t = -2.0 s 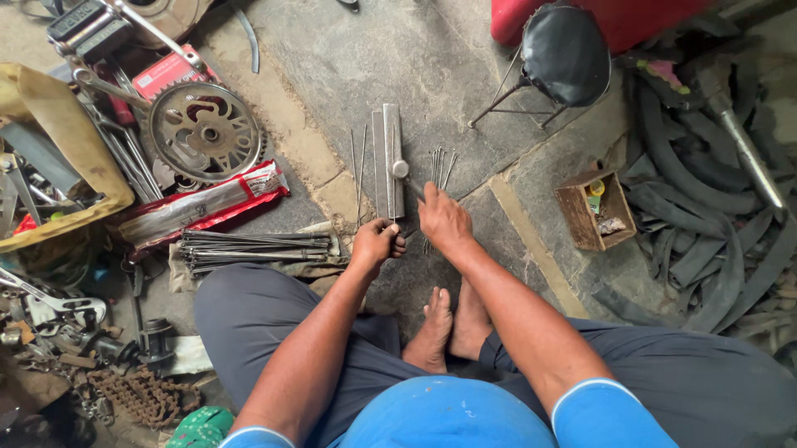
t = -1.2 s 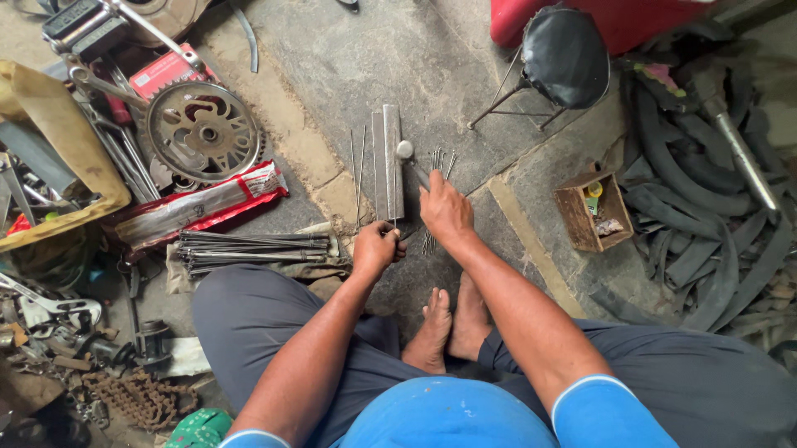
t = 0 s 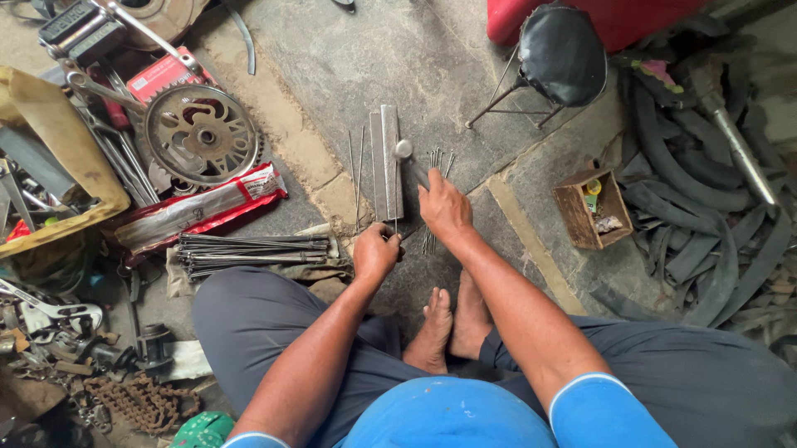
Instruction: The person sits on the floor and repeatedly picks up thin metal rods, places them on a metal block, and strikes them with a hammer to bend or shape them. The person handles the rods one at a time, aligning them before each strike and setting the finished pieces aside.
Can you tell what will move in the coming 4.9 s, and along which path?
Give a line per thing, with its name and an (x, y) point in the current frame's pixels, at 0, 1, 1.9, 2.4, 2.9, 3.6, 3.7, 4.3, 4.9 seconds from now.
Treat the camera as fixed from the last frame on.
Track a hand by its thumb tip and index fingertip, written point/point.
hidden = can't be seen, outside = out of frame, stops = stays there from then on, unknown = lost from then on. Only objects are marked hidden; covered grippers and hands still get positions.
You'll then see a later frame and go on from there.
metal hammer: (420, 177) (425, 183) (435, 179) (421, 173) (422, 178) (422, 206) (420, 206) (418, 185) (420, 175)
right hand: (421, 187)/(432, 184) (424, 193)/(436, 190) (429, 187)/(439, 189) (419, 184)/(430, 182) (420, 188)/(431, 188) (420, 211)/(430, 206) (419, 212)/(429, 207) (418, 194)/(429, 187) (420, 184)/(430, 183)

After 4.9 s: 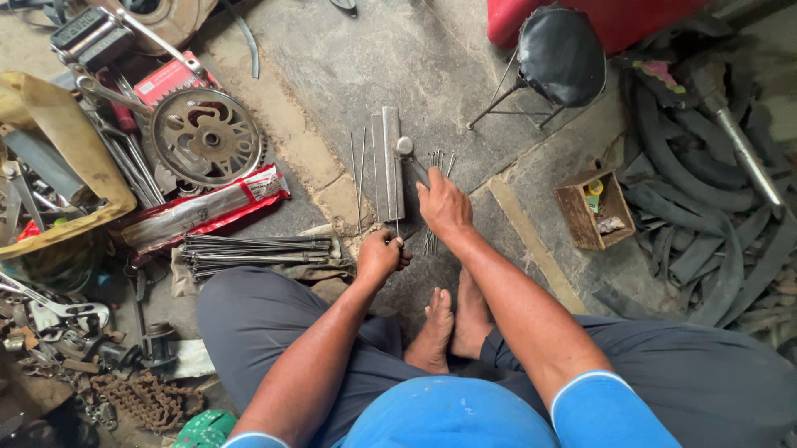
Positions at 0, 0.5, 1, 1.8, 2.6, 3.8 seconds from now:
metal hammer: (421, 175) (420, 195) (421, 178) (419, 167) (457, 194) (414, 165)
right hand: (420, 184)/(430, 183) (419, 205)/(430, 200) (418, 187)/(430, 186) (415, 173)/(426, 166) (449, 197)/(461, 193) (416, 174)/(424, 152)

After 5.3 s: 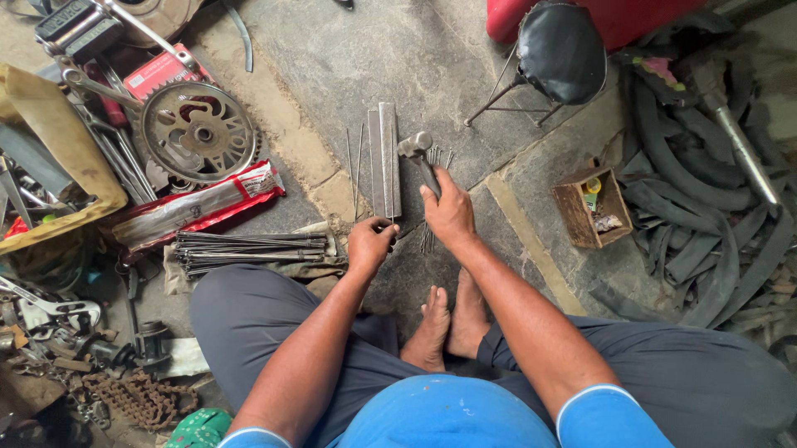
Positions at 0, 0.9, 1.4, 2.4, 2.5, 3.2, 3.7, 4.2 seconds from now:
metal hammer: (430, 177) (418, 196) (413, 166) (427, 192) (424, 195) (418, 200) (438, 208) (442, 206)
right hand: (424, 186)/(431, 172) (418, 205)/(422, 184) (412, 175)/(420, 152) (423, 203)/(430, 185) (422, 206)/(428, 185) (418, 209)/(424, 188) (434, 220)/(440, 203) (435, 214)/(445, 198)

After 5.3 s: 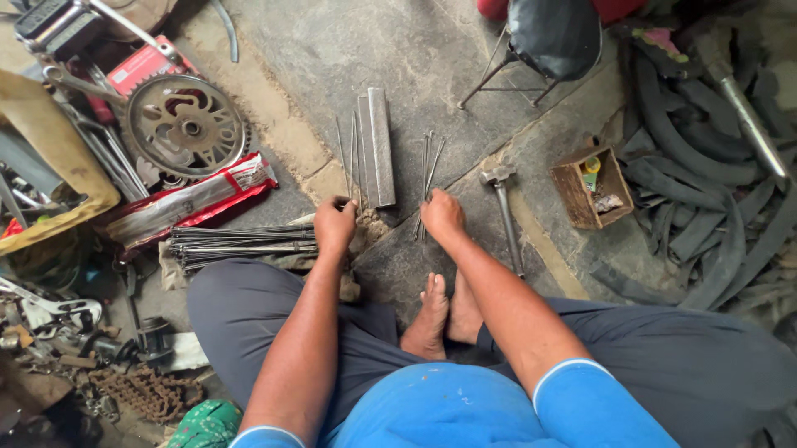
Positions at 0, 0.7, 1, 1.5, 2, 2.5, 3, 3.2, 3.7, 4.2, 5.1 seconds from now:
metal hammer: (506, 214) (506, 214) (506, 214) (506, 214) (505, 206) (460, 168) (405, 159) (413, 157) (408, 157) (409, 159) (405, 163)
thin metal spoke: (425, 180) (390, 189) (391, 177) (386, 172) stops
left hand: (353, 200)/(348, 203) (399, 224)/(399, 228) (403, 226)/(400, 231) (397, 225)/(395, 227) (393, 222)/(392, 221) (393, 222)/(394, 222) stops
right hand: (419, 197)/(430, 195) (392, 197)/(395, 200) (394, 201)/(396, 205) (423, 186)/(431, 185) (490, 202)/(510, 187) (450, 168)/(462, 167) (404, 165)/(414, 153) (409, 162)/(419, 150) (408, 163)/(416, 154) (408, 165)/(417, 152) (405, 170)/(412, 155)

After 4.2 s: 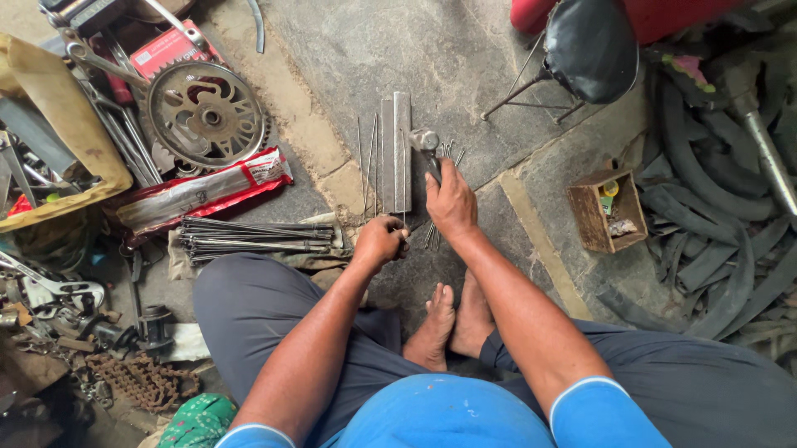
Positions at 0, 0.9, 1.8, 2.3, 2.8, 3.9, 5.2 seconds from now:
metal hammer: (433, 171) (428, 175) (431, 171) (437, 173) (430, 183) (455, 192) (429, 191)
thin metal spoke: (403, 178) (403, 179) (403, 178) (404, 178) (404, 185) (399, 188) (392, 190)
left hand: (407, 230)/(408, 232) (406, 230)/(408, 235) (405, 232)/(401, 230) (404, 231)/(404, 235) (406, 238)/(405, 244) (403, 253)/(400, 257) (359, 244)/(364, 240)
right hand: (429, 175)/(439, 163) (425, 180)/(434, 165) (427, 178)/(436, 162) (432, 178)/(440, 168) (426, 189)/(435, 175) (445, 192)/(458, 191) (426, 196)/(435, 177)

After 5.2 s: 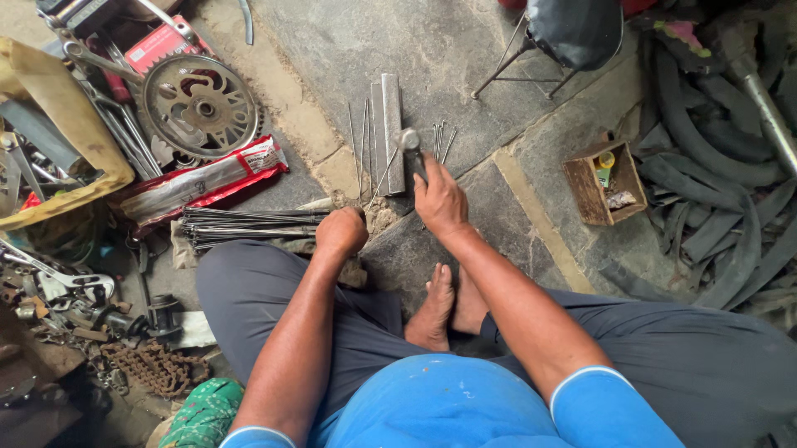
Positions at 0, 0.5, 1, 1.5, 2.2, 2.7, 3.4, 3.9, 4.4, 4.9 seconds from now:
metal hammer: (420, 168) (417, 170) (439, 167) (435, 170) (424, 164) (416, 141) (411, 153) (426, 147) (432, 155) (419, 141)
thin metal spoke: (386, 173) (386, 173) (396, 167) (395, 157) (393, 154) (396, 157) stops
left hand: (356, 227)/(361, 224) (357, 226)/(361, 223) (389, 222)/(388, 224) (398, 209)/(398, 209) (400, 208)/(402, 210) (400, 211)/(403, 214) stops
right hand: (418, 175)/(426, 156) (417, 176)/(425, 155) (430, 172)/(439, 161) (427, 176)/(436, 166) (419, 169)/(426, 154) (415, 151)/(423, 128) (413, 161)/(420, 136) (421, 156)/(429, 137) (424, 162)/(433, 147) (416, 151)/(425, 130)

